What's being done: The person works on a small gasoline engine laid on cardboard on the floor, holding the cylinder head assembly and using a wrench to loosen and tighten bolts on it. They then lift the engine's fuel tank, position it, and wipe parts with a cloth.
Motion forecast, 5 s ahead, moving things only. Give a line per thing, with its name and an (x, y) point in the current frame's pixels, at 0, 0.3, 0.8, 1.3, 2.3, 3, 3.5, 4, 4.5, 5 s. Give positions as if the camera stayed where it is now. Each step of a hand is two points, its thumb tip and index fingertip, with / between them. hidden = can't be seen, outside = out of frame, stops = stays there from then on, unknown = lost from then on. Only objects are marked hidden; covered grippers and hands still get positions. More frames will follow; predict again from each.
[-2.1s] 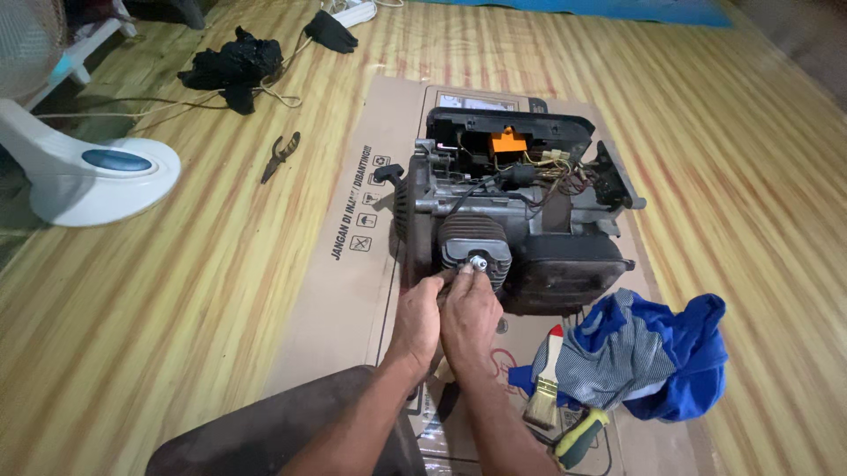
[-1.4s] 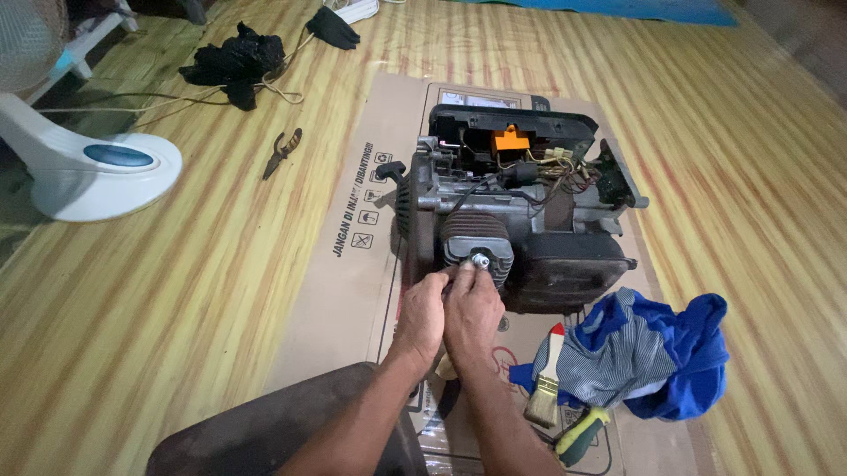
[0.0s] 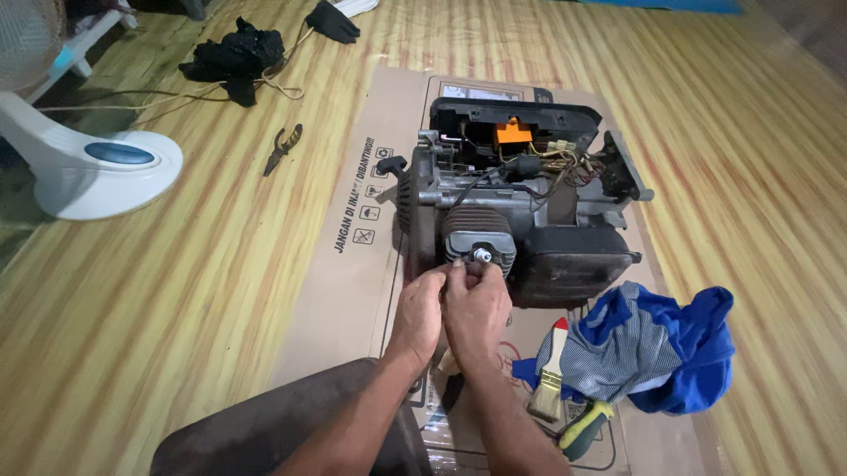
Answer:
Y-shaped socket wrench: hidden hidden hidden hidden hidden (548, 362) (534, 328) (513, 315) (486, 299) (494, 309)
paintbrush with red-tipped handle: (552, 370) (552, 370) (552, 370) (552, 370) (552, 370) (548, 378) (564, 402) stops
left hand: (438, 275)/(460, 269) (440, 276)/(460, 271) (442, 273)/(465, 272) (455, 270)/(467, 267) (510, 371)/(508, 362) (537, 342)/(546, 353) (460, 282)/(487, 289) (496, 281)/(503, 273) (486, 271)/(495, 266) (500, 276)/(510, 289)
right hand: (463, 262)/(470, 275) (462, 264)/(467, 277) (469, 259)/(460, 274) (470, 257)/(459, 272) (509, 368)/(513, 372) (554, 361)/(558, 359) (551, 307)/(553, 323) (506, 314)/(507, 310) (492, 312)/(501, 289) (530, 316)/(571, 297)

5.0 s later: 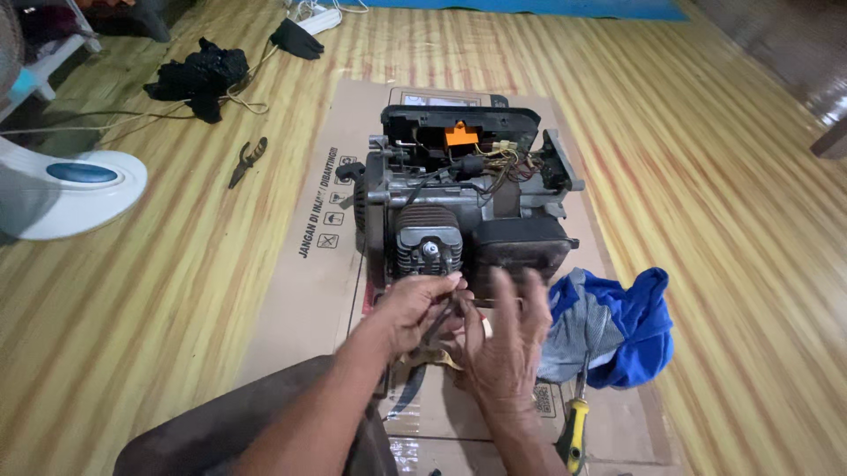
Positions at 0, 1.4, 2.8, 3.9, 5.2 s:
Y-shaped socket wrench: (451, 304) (451, 294) (448, 292) (409, 284) (427, 294)
left hand: (455, 273)/(466, 284) (421, 275)/(448, 292) (414, 293)/(428, 299) (409, 268)/(425, 272) (426, 283)/(435, 299)
right hand: (475, 306)/(510, 285) (471, 326)/(504, 280) (449, 308)/(456, 289) (410, 303)/(423, 280) (429, 310)/(455, 297)

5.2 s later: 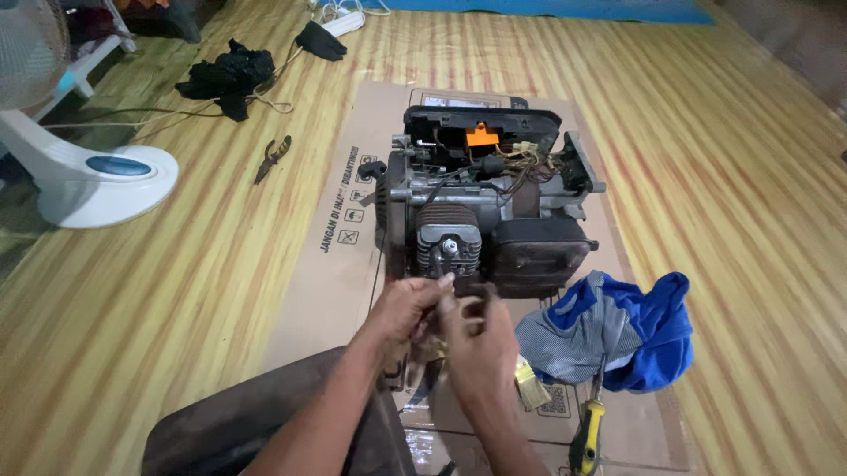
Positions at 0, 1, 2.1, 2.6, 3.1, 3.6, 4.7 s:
Y-shaped socket wrench: (446, 294) (435, 300) (443, 290) (446, 282) (449, 272) (439, 281) (441, 282)
left hand: (446, 282)/(453, 299) (404, 276)/(425, 290) (435, 287)/(431, 318) (511, 284)/(480, 284) (423, 245)/(422, 250) (442, 249)/(435, 272) (438, 287)/(438, 308)
right hand: (448, 309)/(474, 298) (411, 340)/(437, 321) (463, 289)/(475, 295) (415, 319)/(422, 311) (450, 287)/(462, 277) (440, 303)/(449, 314) (458, 313)/(455, 293)

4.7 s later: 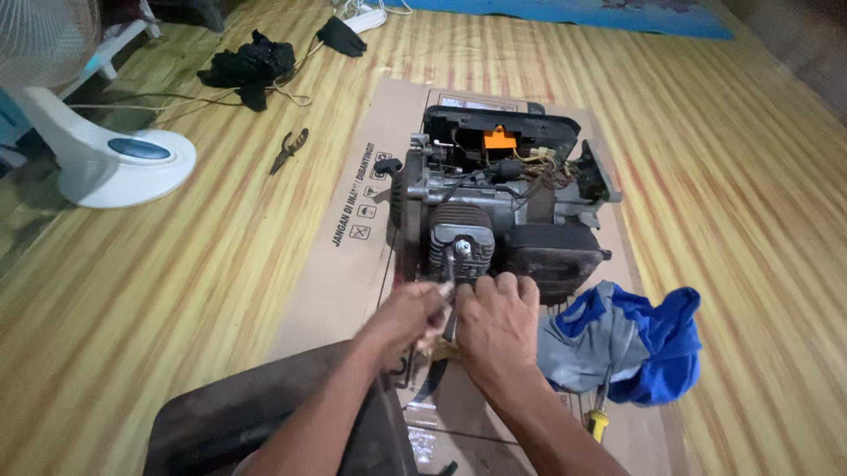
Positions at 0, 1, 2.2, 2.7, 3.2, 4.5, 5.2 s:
Y-shaped socket wrench: (451, 284) (479, 312) (477, 321) (485, 318) (487, 317) (478, 330) (477, 324)
left hand: (448, 289)/(447, 311) (474, 313)/(486, 327) (492, 294)/(484, 307) (479, 292)/(483, 299) (487, 285)/(486, 302) (480, 290)/(484, 299) (480, 287)/(480, 297)
right hand: (467, 316)/(466, 296) (476, 350)/(491, 322) (497, 338)/(523, 313) (492, 328)/(501, 338) (490, 329)/(500, 332) (478, 326)/(470, 346) (476, 321)/(481, 327)

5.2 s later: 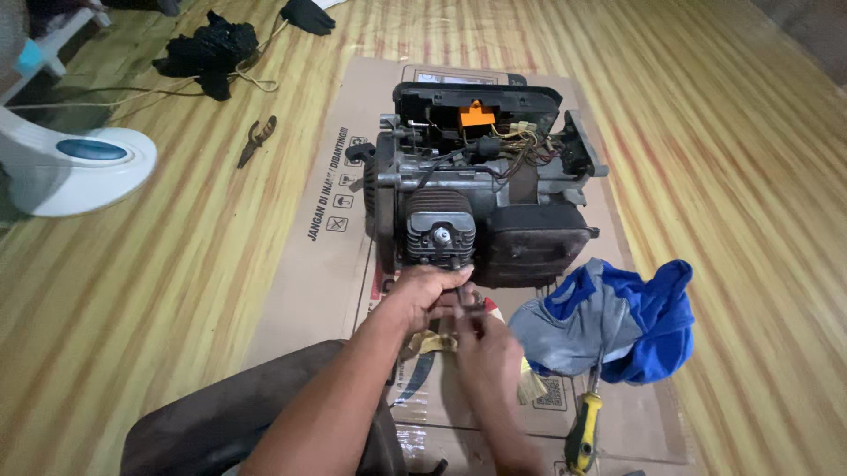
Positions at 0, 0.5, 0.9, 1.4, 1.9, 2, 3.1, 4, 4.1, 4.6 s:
Y-shaped socket wrench: (463, 308) (466, 311) (461, 311) (448, 307) (435, 316) (434, 310) (438, 311) (445, 304) (447, 304) (445, 298)
left hand: (464, 269)/(465, 279) (463, 268)/(468, 278) (462, 269)/(467, 278) (464, 270)/(467, 278) (441, 275)/(450, 282) (439, 272)/(447, 279) (439, 275)/(441, 285) (441, 273)/(439, 286) (441, 269)/(437, 278) (436, 266)/(443, 284)
right hand: (460, 307)/(466, 311) (469, 300)/(445, 322) (460, 321)/(471, 305) (446, 307)/(462, 301) (444, 327)/(447, 309) (445, 322)/(446, 304) (460, 331)/(472, 333) (449, 323)/(469, 311) (441, 313)/(436, 321) (439, 298)/(440, 315)

